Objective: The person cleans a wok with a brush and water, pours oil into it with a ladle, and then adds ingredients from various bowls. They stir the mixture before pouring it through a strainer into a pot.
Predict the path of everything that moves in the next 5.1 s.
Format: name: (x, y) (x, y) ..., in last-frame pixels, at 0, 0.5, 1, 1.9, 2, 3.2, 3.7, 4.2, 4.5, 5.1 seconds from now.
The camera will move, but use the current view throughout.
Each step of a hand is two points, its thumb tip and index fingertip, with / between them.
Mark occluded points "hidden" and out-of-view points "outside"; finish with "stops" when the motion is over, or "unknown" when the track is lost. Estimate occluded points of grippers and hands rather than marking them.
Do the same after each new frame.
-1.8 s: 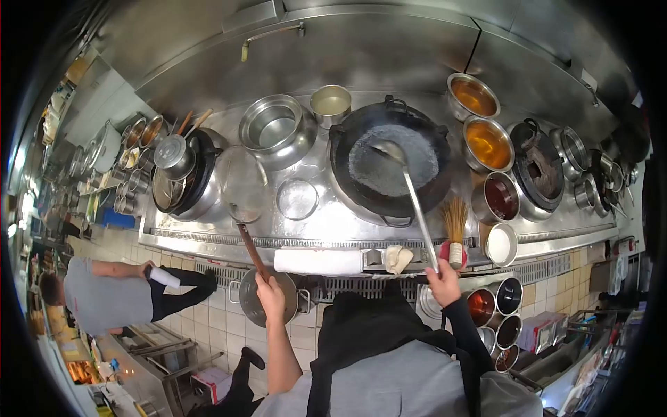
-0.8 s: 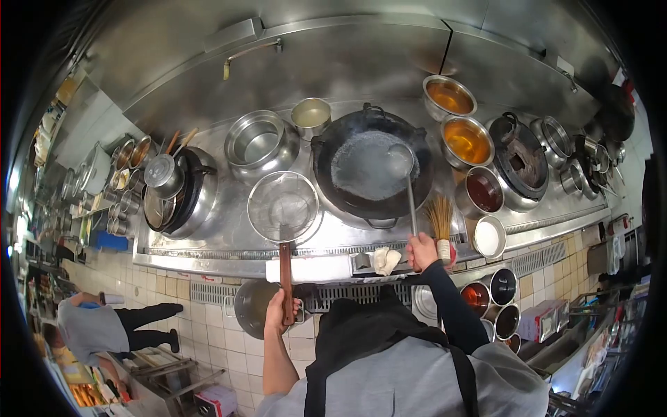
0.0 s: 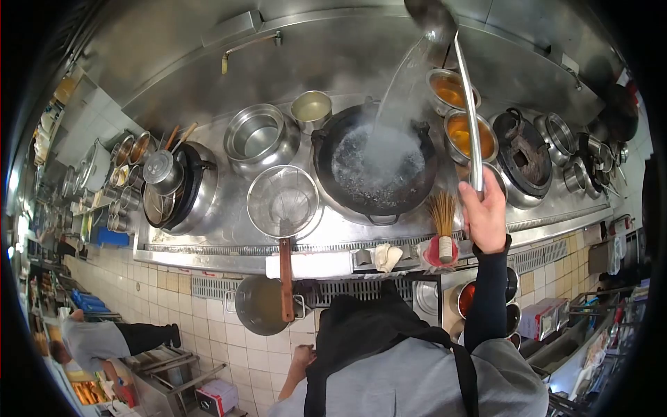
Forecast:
long steel ladle: (463, 68) (414, 162) (412, 181) (313, 228) (292, 249) (401, 193) (357, 211) (263, 294) (260, 286) (429, 212)
left hand: (312, 349)/(312, 347) (299, 325)/(301, 325) (299, 293)/(304, 292) (326, 363)/(329, 362) (314, 356)/(317, 356) (309, 353)/(311, 353) (320, 362)/(322, 361) (324, 353)/(326, 358) (356, 312)/(352, 301) (398, 264)/(383, 241)
right hand: (466, 185)/(469, 170) (430, 236)/(436, 225) (418, 231)/(420, 233) (378, 265)/(364, 272) (360, 282)/(345, 290) (412, 233)/(409, 235) (397, 245)/(388, 249) (314, 309)/(307, 317) (311, 318)/(312, 309) (449, 290)/(453, 274)

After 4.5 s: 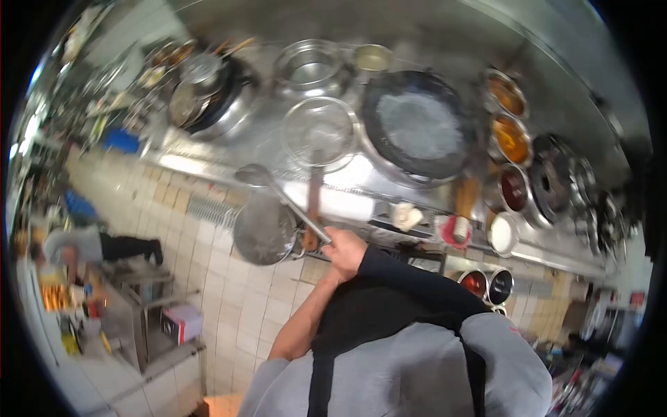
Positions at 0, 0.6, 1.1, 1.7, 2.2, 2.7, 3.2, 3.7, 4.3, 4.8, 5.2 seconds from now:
long steel ladle: (283, 198) (465, 182) (473, 149) (442, 148) (368, 152) (287, 190) (410, 137) (478, 114) (446, 114) (368, 88) (287, 102)
black wok: (419, 125) (419, 125) (419, 125) (420, 123) (419, 123) (418, 123) (422, 127) (423, 137) (404, 168) (353, 167) (315, 173)
small cream cloth: (405, 216) (415, 215) (399, 190) (410, 175) (410, 174) (410, 174) (407, 175) (399, 201) (374, 235) (334, 251) (313, 259)
left hand: (363, 261)/(361, 249) (417, 225)/(409, 199) (399, 169)/(406, 180) (420, 170)/(417, 174) (420, 170)/(419, 172) (419, 170)/(418, 172) (420, 173)/(418, 173) (410, 199)/(407, 198) (382, 235)/(382, 233) (339, 252)/(340, 246) (312, 260)/(317, 254)
right hand: (326, 247)/(330, 238) (466, 260)/(473, 247) (471, 206)/(477, 197) (470, 180)/(461, 183) (431, 197)/(413, 202) (335, 230)/(339, 229) (444, 217)/(448, 197) (487, 181)/(497, 165) (485, 171)/(487, 149) (437, 145)/(432, 118) (341, 145)/(342, 127)

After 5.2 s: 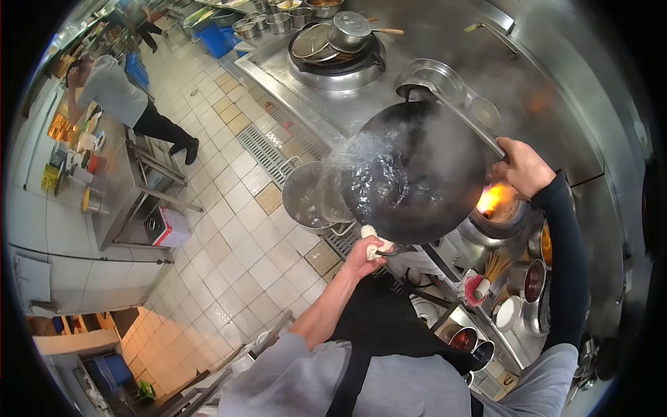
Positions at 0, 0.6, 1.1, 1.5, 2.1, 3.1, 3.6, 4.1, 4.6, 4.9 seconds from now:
long steel ladle: (449, 106) (390, 73) (469, 99) (531, 217) (462, 182) (423, 182) stops
black wok: (414, 173) (390, 155) (422, 157) (478, 189) (504, 190) stops
small cream cloth: (374, 242) (358, 235) (372, 216) (445, 211) (453, 215) (466, 222) (480, 227) stops
bamboo wok brush: (491, 273) (491, 273) (491, 273) (491, 273) (491, 273) (523, 273) (548, 181) (551, 175) (496, 162) (546, 182)
left hand: (380, 242)/(385, 239) (362, 234)/(375, 229) (380, 219)/(385, 219) (453, 211)/(451, 211) (465, 216)/(465, 225) (472, 204)/(472, 219) (487, 225)/(485, 228) stops
right hand: (503, 166)/(505, 155) (459, 109)/(460, 98) (523, 165)/(526, 149) (524, 272)/(531, 264) (474, 234)/(479, 220) (514, 298)/(513, 289) (544, 199)/(552, 195) (543, 194)/(553, 191) (498, 186)/(501, 181) (535, 203)/(540, 204)

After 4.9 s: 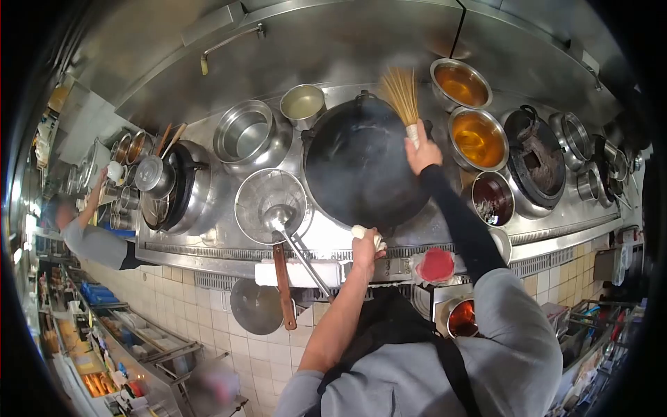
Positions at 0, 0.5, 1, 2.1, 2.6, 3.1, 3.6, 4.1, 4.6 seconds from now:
black wok: (368, 163) (370, 165) (370, 164) (370, 167) (322, 166) (337, 204) (369, 168) stops
small cream cloth: (368, 237) (368, 237) (369, 237) (364, 237) (291, 232) (282, 251) (356, 237) (323, 328) (304, 309)
bamboo wok brush: (404, 104) (387, 129) (361, 168) (428, 110) (443, 229) (447, 240) stops
left hand: (375, 229)/(378, 234) (374, 229)/(377, 234) (373, 232)/(377, 236) (372, 231)/(370, 233) (305, 232)/(303, 234) (293, 251)/(294, 252) (360, 226)/(364, 231) (330, 325)/(332, 326) (307, 302)/(310, 302)
right hand: (409, 147)/(417, 136) (391, 162)/(400, 157) (377, 195)/(386, 183) (446, 142)/(449, 124) (441, 268)/(456, 256) (422, 335)/(427, 327) (391, 338)/(394, 331) (399, 345)/(402, 343) (397, 320)/(397, 316)

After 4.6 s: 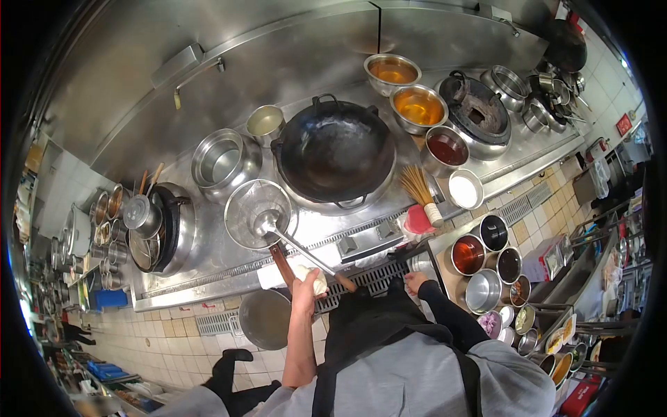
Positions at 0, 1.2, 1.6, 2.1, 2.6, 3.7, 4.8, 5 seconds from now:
long steel ladle: (291, 242) (291, 242) (292, 241) (293, 212) (482, 164) (501, 152) (485, 152) (482, 118)
black wok: (336, 152) (336, 152) (336, 152) (336, 152) (336, 152) (276, 188) (337, 153) (337, 153)
small cream cloth: (316, 280) (325, 283) (323, 292) (319, 291) (346, 211) (272, 253) (348, 208) (347, 207)
left hand: (316, 270)/(320, 273) (329, 274)/(332, 278) (332, 285)/(332, 287) (323, 282)/(327, 282) (344, 195)/(351, 203) (283, 247)/(280, 245) (349, 197)/(352, 202) (350, 197)/(351, 201)
right hand: (406, 282)/(404, 279) (410, 299)/(409, 298) (349, 282)/(351, 288) (328, 252)/(329, 254) (469, 256)/(469, 259) (486, 229)/(486, 233) (473, 231)/(473, 230) (473, 190)/(470, 191)

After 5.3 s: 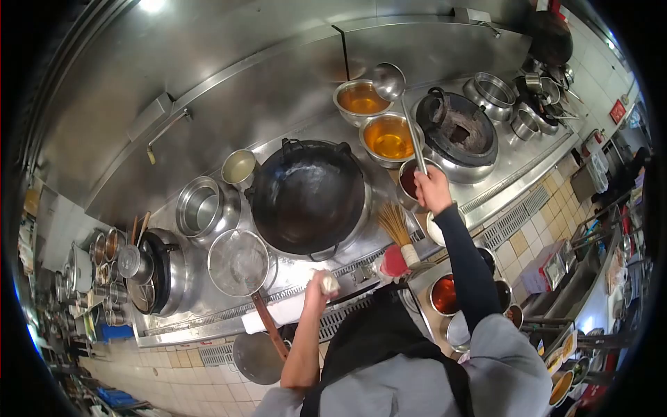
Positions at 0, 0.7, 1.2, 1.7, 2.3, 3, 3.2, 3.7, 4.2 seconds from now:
long steel ladle: (406, 113) (374, 97) (370, 94) (300, 178) (328, 164) (369, 101) (369, 98) (307, 143) (310, 196)
small cream cloth: (328, 283) (348, 287) stops
left hand: (321, 272)/(328, 273) (335, 263)/(324, 253) (330, 264)/(329, 253) (330, 269)/(327, 255) (323, 362)/(322, 364) (336, 381)/(339, 379) (329, 374)/(332, 372) (318, 369)/(319, 367) (328, 383)/(330, 380)
right hand: (418, 173)/(419, 178) (392, 102)/(395, 105) (387, 99)/(388, 103) (346, 179)/(330, 191) (379, 212)/(381, 201) (385, 104)/(389, 106) (379, 102)/(384, 104) (339, 149)/(326, 157) (351, 227)/(357, 230)

